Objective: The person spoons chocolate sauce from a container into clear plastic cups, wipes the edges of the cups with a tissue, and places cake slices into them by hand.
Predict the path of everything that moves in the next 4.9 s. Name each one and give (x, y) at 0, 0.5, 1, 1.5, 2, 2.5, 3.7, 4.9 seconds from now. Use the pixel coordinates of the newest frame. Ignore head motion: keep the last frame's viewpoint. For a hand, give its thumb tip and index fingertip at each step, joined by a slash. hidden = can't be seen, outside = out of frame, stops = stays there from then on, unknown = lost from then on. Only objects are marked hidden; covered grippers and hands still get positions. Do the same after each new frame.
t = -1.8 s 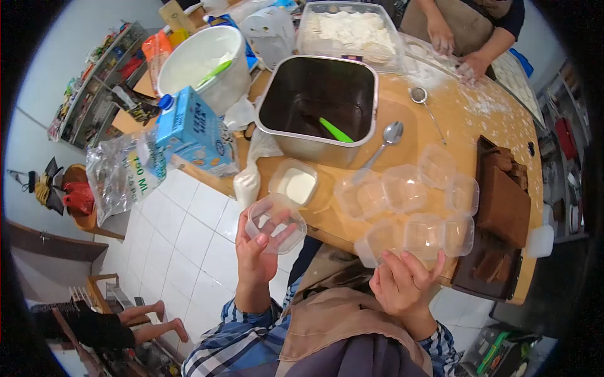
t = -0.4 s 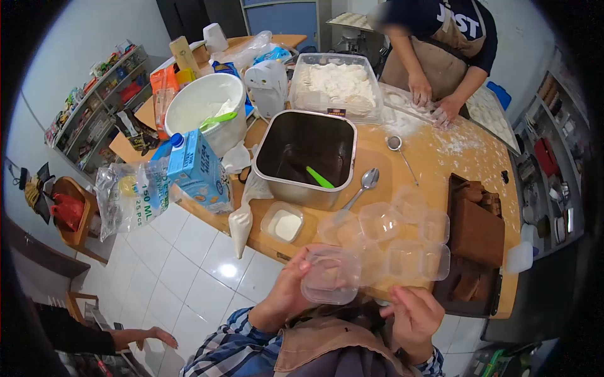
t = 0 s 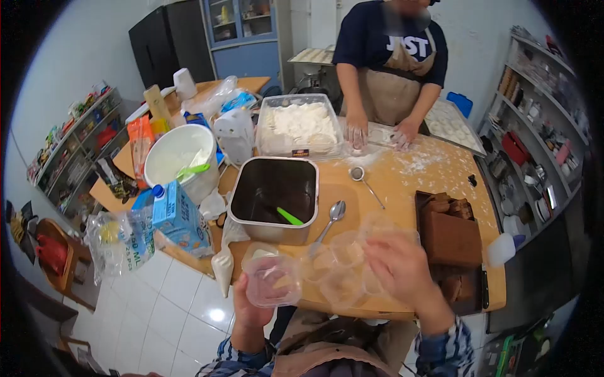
clear plastic cup: (273, 281) (254, 286) (265, 285) (300, 277) (329, 273) (347, 205) hidden hidden
metal spoon: (330, 222) (323, 231) (328, 212) (402, 163) (343, 230) (359, 185) (318, 199) (291, 198)
square metal sauce container: (275, 198) (275, 198) (275, 198) (275, 198) (275, 198) (275, 198) (287, 194) (284, 192)
green spatula: (289, 217) (289, 217) (289, 217) (289, 217) (289, 217) (289, 217) (293, 220) (260, 205)
left hand: (237, 273)/(270, 259) (222, 280)/(250, 268) (232, 278)/(262, 266) (268, 268)/(295, 248) (303, 262)/(318, 243) (243, 198)/(236, 200) (246, 200)/(250, 181) (254, 198)/(253, 187)
right hand: (371, 264)/(367, 253) (334, 218)/(329, 217) (338, 203)/(340, 203) (400, 161)/(397, 160) (337, 252)/(345, 255) (359, 196)/(367, 196) (330, 188)/(336, 182) (316, 178)/(321, 172)

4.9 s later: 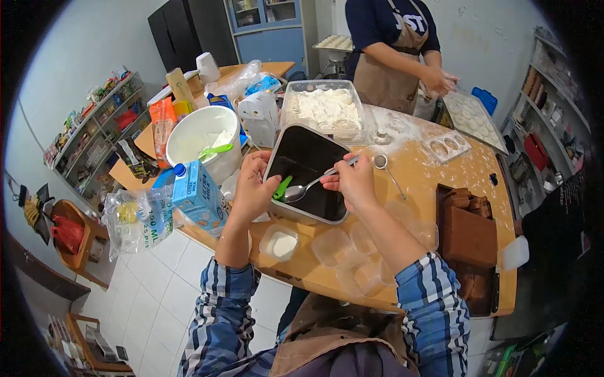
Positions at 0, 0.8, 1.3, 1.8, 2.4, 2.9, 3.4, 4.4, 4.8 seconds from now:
metal spoon: (313, 182) (310, 176) (325, 158) (339, 157) (335, 155) (341, 162) (341, 167) (340, 199) (337, 191)
green spatula: (282, 188) (288, 175) (305, 145) (310, 142) (312, 138) (306, 145) (311, 147) (316, 146) (310, 145)
left hand: (277, 179)/(276, 168) (278, 178)/(276, 175) (278, 185)/(266, 184) (278, 177)/(274, 173) (282, 159)/(280, 148) (303, 142)/(279, 146) (309, 136)/(284, 139) (315, 136)/(294, 137) (307, 131)/(287, 135)
right hand: (340, 163)/(345, 157) (333, 159)/(341, 154) (342, 153)/(347, 149) (354, 151)/(358, 147) (352, 152)/(351, 149) (353, 158)/(352, 154) (356, 162)/(355, 158) (345, 194)/(344, 193) (366, 187)/(365, 187)

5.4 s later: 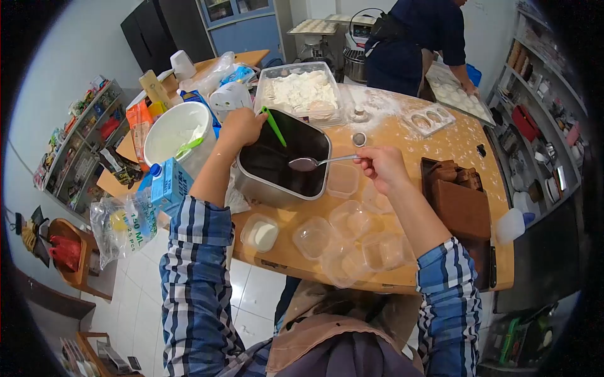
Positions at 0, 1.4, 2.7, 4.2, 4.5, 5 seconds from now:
metal spoon: (325, 161) (367, 156) (366, 156) (353, 177) (354, 183) (352, 183)
green spatula: (276, 128) (274, 129) (276, 127) (268, 133) (265, 139) (265, 141)
left hand: (267, 116)/(250, 127) (263, 115)/(247, 126) (266, 116)/(250, 125) (254, 122)/(239, 135) (249, 129)/(234, 141) (251, 131)/(233, 138)
right hand: (358, 151)/(359, 154) (401, 149)/(401, 153) (383, 160)/(383, 151) (368, 186)/(366, 182) (365, 189)/(363, 185) (363, 189)/(365, 189)

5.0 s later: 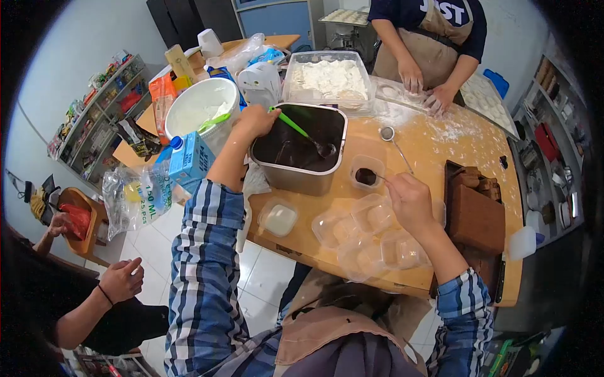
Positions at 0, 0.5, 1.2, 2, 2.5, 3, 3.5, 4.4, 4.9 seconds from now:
metal spoon: (379, 176) (382, 179) (387, 177) (386, 174) (389, 175) (387, 174) (388, 174) (386, 173) (403, 156)
blue milk carton: (190, 161) (209, 177) (146, 127) (127, 156) (150, 142) (80, 126) (80, 126) (80, 126) hidden
left hand: (279, 112)/(259, 118) (216, 128)/(191, 128) (103, 115)/(103, 100) (115, 146)/(99, 147) (122, 131)/(117, 134) (128, 89)/(127, 95) (244, 145)/(237, 149) (260, 138)/(254, 148) (264, 141)/(268, 136)
right hand: (390, 184)/(391, 184) (391, 186)/(391, 187) (398, 187)/(397, 187) (394, 182)/(395, 180) (398, 185)/(397, 183) (396, 183)/(392, 179) (397, 176)/(395, 173) (395, 178)/(393, 175) (438, 157)/(436, 155)

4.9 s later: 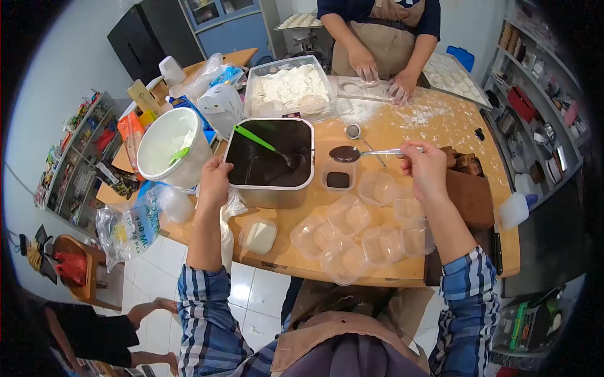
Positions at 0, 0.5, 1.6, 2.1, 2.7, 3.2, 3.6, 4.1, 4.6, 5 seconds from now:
metal spoon: (368, 153) (330, 142) (316, 163) (319, 171) (309, 186) (313, 169) (320, 160) (317, 156) (338, 150) (369, 146)
square metal sauce container: (270, 159) (267, 158) (273, 155) (274, 164) (274, 165) (271, 165) (269, 164) (268, 161) (291, 140) (314, 137)
green spatula: (258, 139) (258, 136) (250, 132) (250, 142) (248, 147) (243, 152) (242, 153) (237, 153) (256, 131) (282, 124)
left hand: (231, 163)/(233, 157) (225, 162)/(224, 161) (244, 116)/(234, 125) (245, 124)/(232, 131) (241, 127)/(231, 132) (231, 133)/(225, 138) (228, 134)/(224, 142) (222, 131)/(221, 139) (238, 107)/(237, 119) (265, 99)/(262, 108)
right hand: (404, 146)/(402, 145) (368, 136)/(366, 135) (337, 156)/(334, 155) (323, 170)/(322, 171) (334, 178)/(331, 179) (350, 161)/(348, 161) (360, 148)/(358, 151) (361, 143)/(357, 145) (388, 138)/(384, 139) (420, 138)/(416, 140)

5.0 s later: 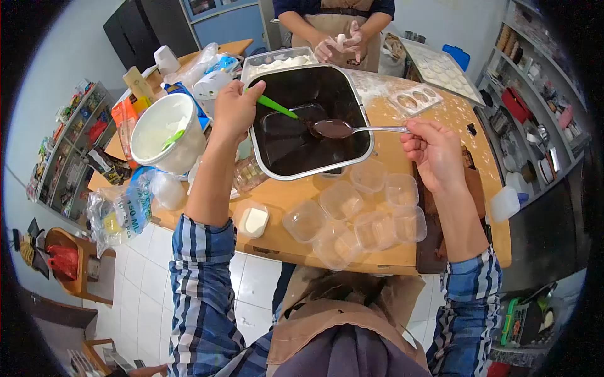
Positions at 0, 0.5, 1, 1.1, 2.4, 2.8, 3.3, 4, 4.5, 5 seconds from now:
metal spoon: (363, 129) (395, 122) (406, 150) (404, 158) (396, 176) (402, 172) (410, 159) (414, 144) stops
square metal sauce container: (309, 122) (320, 112) (292, 103) (288, 107) (272, 130) (275, 128) (278, 128) (284, 131) (290, 133) (291, 133)
green spatula: (277, 107) (290, 100) (261, 96) (258, 100) (244, 124) (245, 122) (248, 120) (253, 120) (258, 119) (259, 119)
left hand: (262, 83)/(258, 92) (275, 75)/(268, 84) (244, 75)/(242, 81) (239, 77)/(238, 83) (223, 104)/(223, 109) (226, 101)/(224, 108) (229, 99)/(227, 106) (237, 97)/(232, 107) (244, 96)/(233, 112) (246, 95)/(232, 113)
right hand: (412, 122)/(409, 124) (443, 122)/(437, 122) (445, 148)/(441, 148) (439, 155)/(436, 155) (414, 182)/(412, 178) (434, 174)/(431, 174) (445, 164)/(442, 164) (451, 152)/(448, 151) stops

